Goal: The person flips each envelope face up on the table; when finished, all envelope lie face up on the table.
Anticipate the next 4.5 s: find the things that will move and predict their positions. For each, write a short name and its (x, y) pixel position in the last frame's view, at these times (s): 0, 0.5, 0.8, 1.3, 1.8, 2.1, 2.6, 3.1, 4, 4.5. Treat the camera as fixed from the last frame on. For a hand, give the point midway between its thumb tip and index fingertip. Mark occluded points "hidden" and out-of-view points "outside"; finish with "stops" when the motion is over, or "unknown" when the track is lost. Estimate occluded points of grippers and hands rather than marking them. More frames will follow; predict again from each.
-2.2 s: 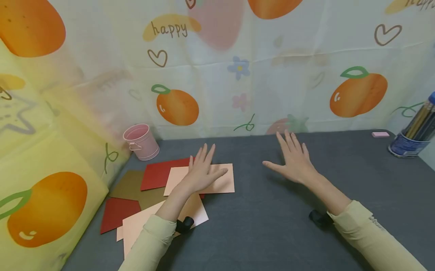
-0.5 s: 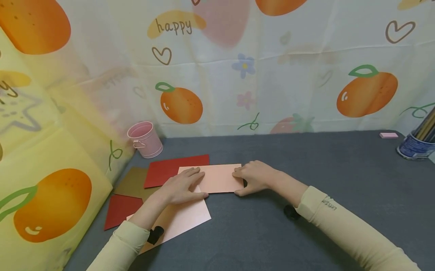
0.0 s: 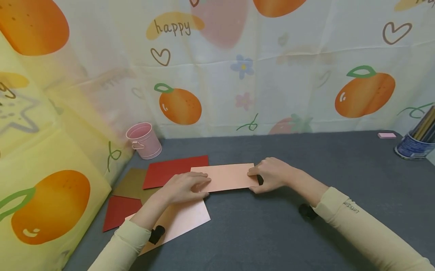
pink envelope: (224, 178) (242, 173) (252, 172) (259, 172) (258, 168) (258, 167) (262, 165) (286, 154) (311, 149) (310, 150)
left hand: (206, 187) (210, 181) (218, 175) (225, 167) (221, 174) (222, 177) (227, 176) (248, 164) (274, 155) (279, 159)
right hand: (249, 184) (271, 179) (277, 173) (288, 168) (284, 171) (285, 175) (290, 175) (311, 162) (338, 151) (339, 151)

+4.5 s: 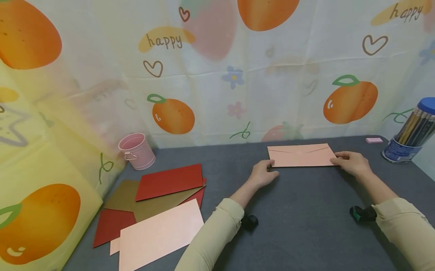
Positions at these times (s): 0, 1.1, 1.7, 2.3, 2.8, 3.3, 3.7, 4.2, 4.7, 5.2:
red envelope: (171, 182) (171, 182) (171, 182) (171, 182) (171, 182) (172, 181) (180, 182) (188, 182) (201, 178) (213, 179)
left hand: (271, 165) (271, 173) (250, 191) (207, 192) (171, 188) (163, 189) (167, 191) (173, 192) (178, 186) (184, 177)
right hand: (329, 156) (320, 155) (277, 166) (236, 184) (207, 183) (195, 183) (202, 183) (211, 181) (223, 174) (235, 170)

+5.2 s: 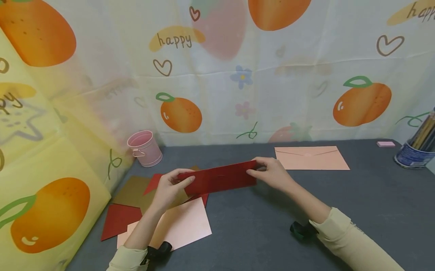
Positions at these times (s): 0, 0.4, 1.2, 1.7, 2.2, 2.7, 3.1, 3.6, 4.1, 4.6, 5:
red envelope: (220, 178) (223, 182) (224, 181) (242, 177) (283, 176) (309, 172) (314, 170) stops
left hand: (190, 176) (194, 180) (191, 193) (206, 187) (243, 183) (268, 174) (274, 174) (282, 178) (287, 184) (286, 186) (280, 188)
right hand: (242, 170) (249, 175) (255, 186) (272, 183) (311, 184) (339, 180) (343, 175) (347, 172) (349, 171) (345, 173) (328, 172)

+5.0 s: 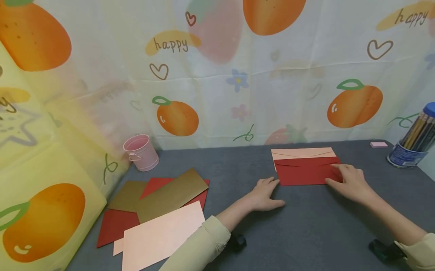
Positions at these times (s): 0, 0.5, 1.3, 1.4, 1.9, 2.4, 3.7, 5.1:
pink envelope: (164, 235) (164, 235) (164, 235) (166, 234) (172, 237) (195, 236) (219, 234) (235, 213)
left hand: (277, 189) (251, 188) (200, 206) (196, 213) (195, 233) (214, 231) (219, 239) (197, 219)
right hand: (324, 173) (280, 176) (227, 203) (225, 208) (216, 220) (222, 232) (242, 231) (270, 210)

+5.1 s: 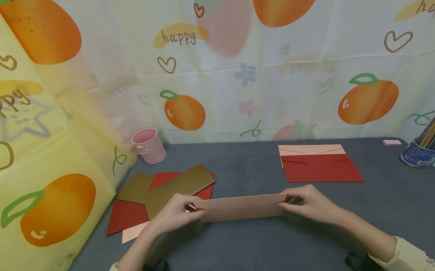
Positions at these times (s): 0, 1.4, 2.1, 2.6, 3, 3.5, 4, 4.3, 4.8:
pink envelope: (241, 208) (265, 197) (308, 185) (324, 179) (326, 179) stops
left hand: (203, 213) (222, 206) (263, 185) (284, 184) (290, 192) (294, 197) unknown
right hand: (276, 206) (301, 203) (340, 186) (358, 181) (358, 180) (356, 181) (355, 183) (345, 180) (305, 176)

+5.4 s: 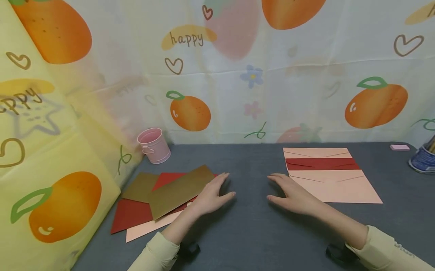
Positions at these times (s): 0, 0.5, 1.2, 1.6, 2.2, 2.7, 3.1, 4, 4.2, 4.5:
gold envelope: (183, 192) (184, 191) (185, 188) (196, 190) (206, 187) (210, 184) (212, 180) (228, 181) (237, 183) (250, 189)
left hand: (228, 182) (200, 187) (180, 195) (187, 198) (189, 193) (184, 184) (180, 187) (195, 188) (203, 191) (212, 194)
right hand: (263, 187) (239, 191) (212, 188) (217, 187) (232, 180) (236, 175) (238, 176) (255, 179) (264, 181) (277, 188)

